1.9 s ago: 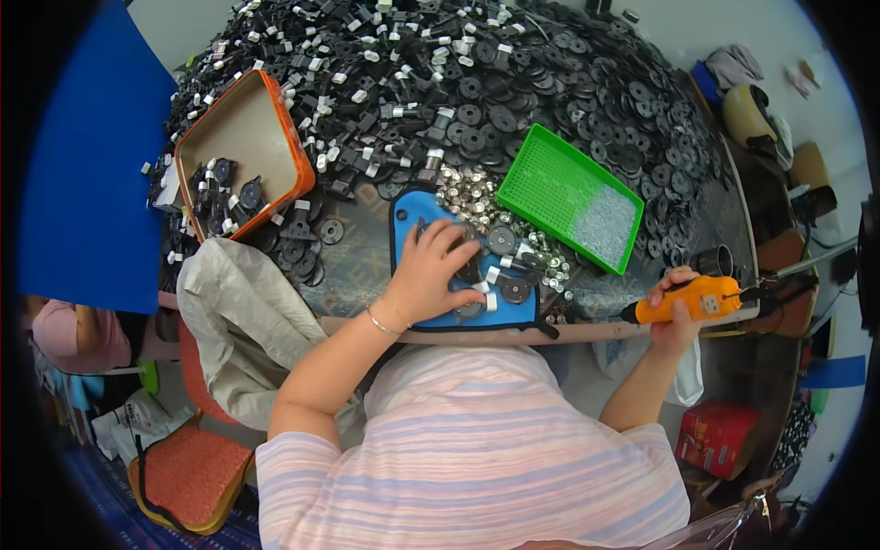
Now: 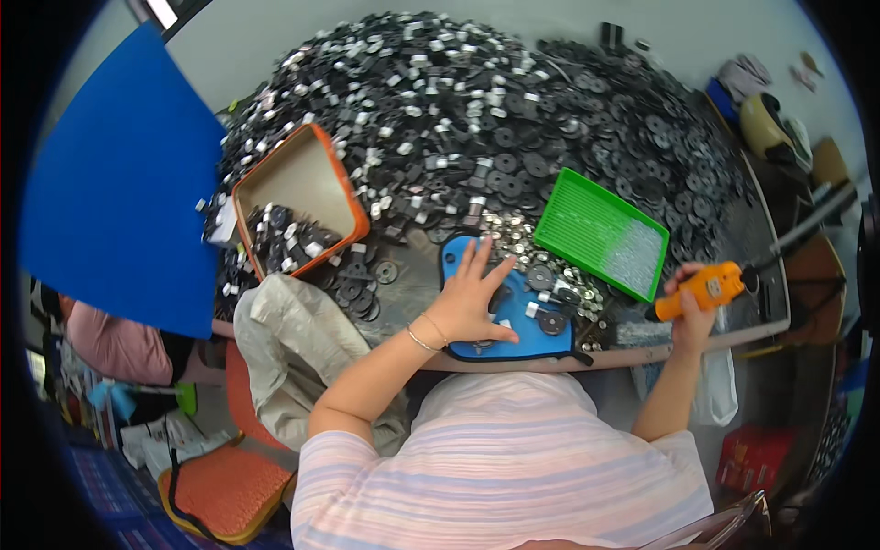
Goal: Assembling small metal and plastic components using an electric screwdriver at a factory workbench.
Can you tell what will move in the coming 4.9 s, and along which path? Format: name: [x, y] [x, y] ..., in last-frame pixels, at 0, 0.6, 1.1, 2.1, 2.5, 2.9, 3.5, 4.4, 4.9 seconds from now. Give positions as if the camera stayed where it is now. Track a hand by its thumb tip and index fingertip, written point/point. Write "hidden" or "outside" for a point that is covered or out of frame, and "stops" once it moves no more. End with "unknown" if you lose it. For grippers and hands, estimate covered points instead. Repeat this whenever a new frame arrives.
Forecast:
orange electric screwdriver: [703, 290] [708, 268] stops
steel cup: [742, 285] [742, 285] [742, 285] [742, 285] [742, 285] [742, 285] [739, 284] [702, 393] [835, 395]
black bracket with round disc: [547, 320] [549, 321] [539, 303] [518, 268] hidden hidden hidden hidden hidden
black bracket with round disc: [543, 279] [543, 279] [526, 268] [492, 245] hidden hidden hidden hidden hidden
left hand: [506, 326]/[505, 253] [506, 339]/[514, 294] [504, 334]/[520, 310] [416, 282]/[398, 256] [436, 355]/[422, 335] [454, 352]/[451, 331] [495, 351]/[492, 331] [494, 338]/[491, 324] [498, 333]/[496, 323]
right hand: [679, 293]/[690, 268] [542, 340]/[543, 281] [546, 318]/[520, 281] [519, 211]/[485, 220] [344, 145]/[351, 156] [605, 363]/[575, 352] [726, 277]/[750, 287] [656, 444]/[667, 346] [671, 536]/[712, 449]

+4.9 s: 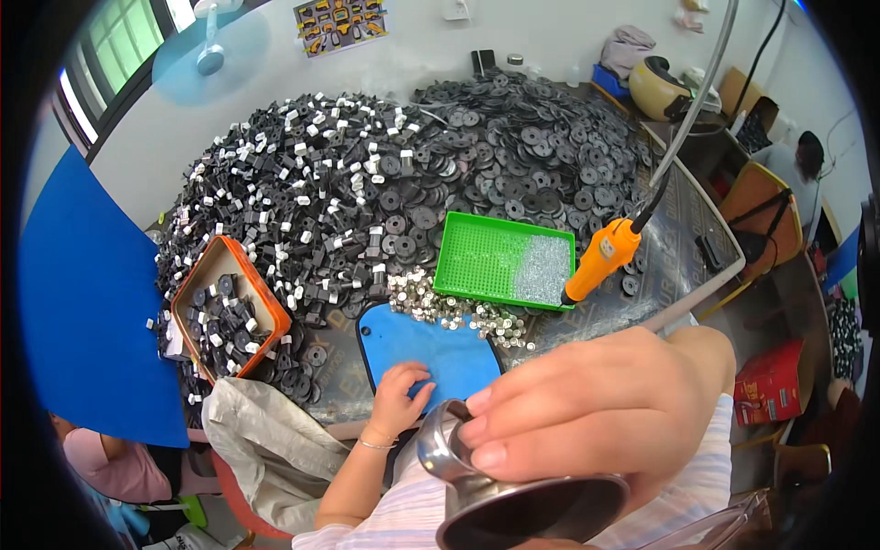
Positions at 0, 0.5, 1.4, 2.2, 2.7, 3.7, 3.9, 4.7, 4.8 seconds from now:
steel cup: [529, 495] outside [630, 374] [686, 252] [683, 253] [683, 253] hidden hidden hidden
left hand: [432, 386]/[427, 378] [432, 386]/[425, 378] [430, 386]/[427, 379] [363, 296]/[347, 283] [382, 260]/[357, 238] [443, 372]/[421, 344] [432, 410]/[402, 352] [368, 304]/[359, 282] [361, 300]/[357, 278]
right hand: outside/[507, 494] outside/[511, 549] [634, 430]/[611, 330] [675, 257]/[693, 246] [700, 277]/[720, 259] [387, 278]/[372, 255] [395, 276]/[380, 261] [432, 330]/[413, 319] [398, 303]/[387, 294]

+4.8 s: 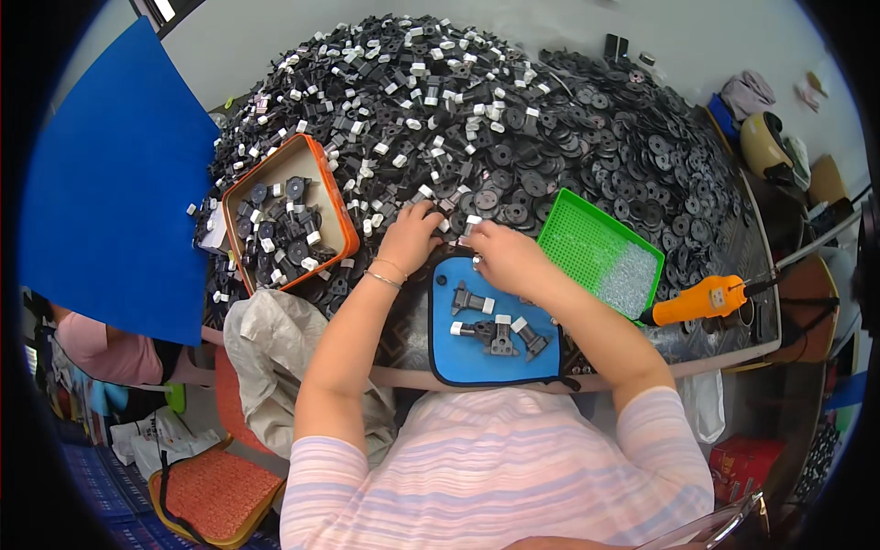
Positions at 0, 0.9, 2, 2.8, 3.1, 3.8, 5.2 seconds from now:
black bracket with white tip: hidden hidden [445, 352] [445, 352] [449, 354] [468, 358] [468, 358]
left hand: [436, 242]/[440, 219] [445, 378]/[466, 364] [428, 334]/[429, 329] [434, 342]/[431, 324] [442, 388]/[446, 353] [449, 357]/[441, 321] [420, 341]/[436, 343]
right hand: [481, 260]/[472, 247] [473, 291]/[469, 276] [516, 354]/[511, 329] [539, 344]/[531, 311] [534, 352]/[524, 330] [545, 363]/[544, 329] [565, 344]/[568, 333]

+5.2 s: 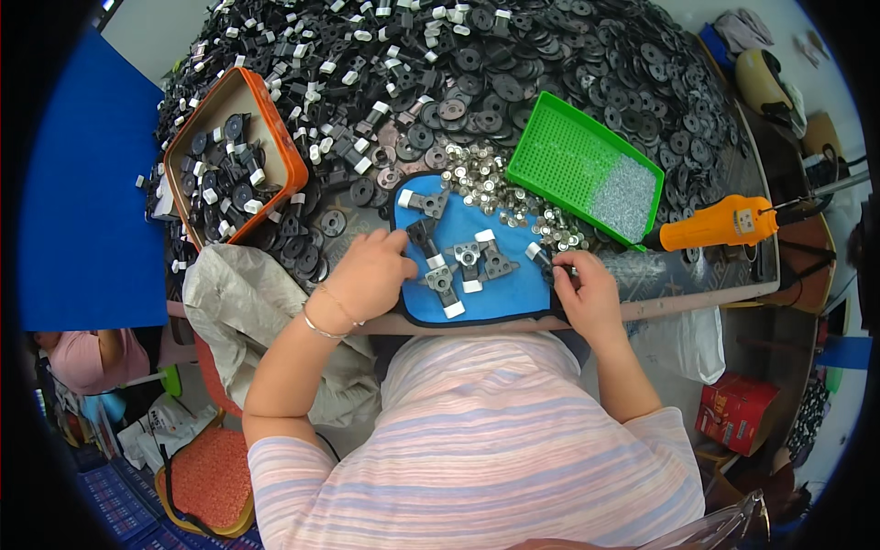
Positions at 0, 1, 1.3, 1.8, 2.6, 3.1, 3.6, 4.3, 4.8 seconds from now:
black bracket with white tip: [494, 256] [490, 255] [500, 251] hidden hidden hidden [467, 230] stops
black bracket with white tip: [546, 264] hidden hidden hidden hidden hidden hidden [538, 282] [538, 282]
left hand: [389, 277]/[407, 278] [433, 227]/[406, 216] [397, 241]/[373, 230] [374, 308]/[364, 280] [471, 241]/[466, 229] [458, 216]/[469, 205] [428, 237]/[437, 228] [452, 292]/[448, 269] [447, 292]/[442, 271]
right hand: [557, 272]/[559, 259] [493, 281]/[496, 255] [505, 280]/[507, 257] [490, 264]/[481, 229] [503, 298]/[495, 260] [504, 293]/[499, 264] [497, 263]/[487, 241] [510, 228]/[508, 213] [481, 239]/[478, 223]

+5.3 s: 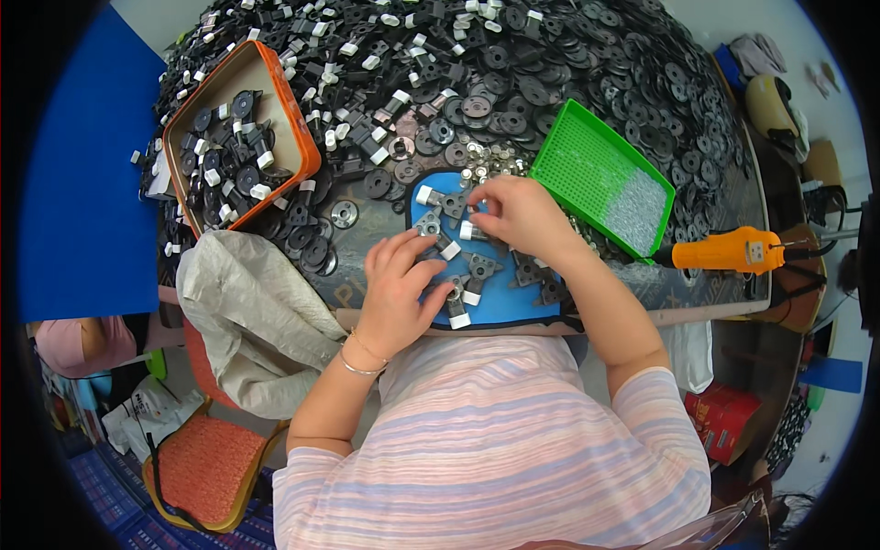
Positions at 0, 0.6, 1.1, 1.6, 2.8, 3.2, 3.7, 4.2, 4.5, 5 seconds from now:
left hand: [444, 288]/[441, 268] [425, 288]/[419, 268] [416, 289]/[407, 270] [407, 288]/[397, 269] [419, 279]/[411, 256] [415, 282]/[409, 262] [401, 278]/[396, 267] [401, 278]/[398, 270] [412, 289]/[403, 276] [467, 329]/[446, 276]
right hand: [477, 220]/[474, 204] [454, 218]/[455, 200] [440, 243]/[436, 223] [442, 268]/[434, 247] [529, 226]/[528, 217] [527, 229]/[530, 216] [490, 278]/[489, 263] [462, 300]/[460, 284] [488, 287]/[482, 273] [505, 292]/[489, 275]

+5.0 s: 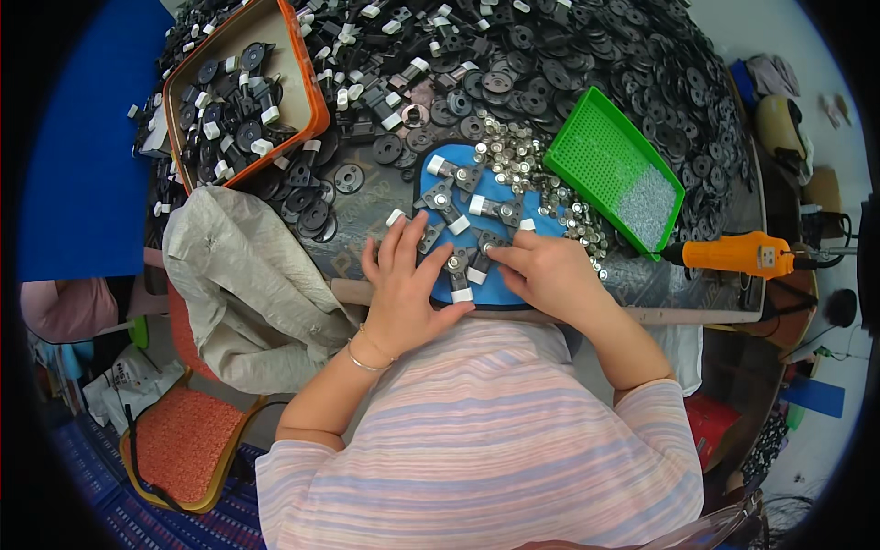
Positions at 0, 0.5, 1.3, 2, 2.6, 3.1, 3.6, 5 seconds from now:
left hand: [467, 309]/[450, 252] [461, 297]/[446, 241] [467, 298]/[446, 243] [463, 291]/[445, 246] stops
right hand: [510, 273]/[495, 255] [476, 280]/[458, 260] [548, 220]/[544, 212] [547, 224]/[549, 211] [534, 264]/[534, 246] [567, 284]/[569, 270] [556, 286]/[558, 271] [564, 279]/[563, 254]

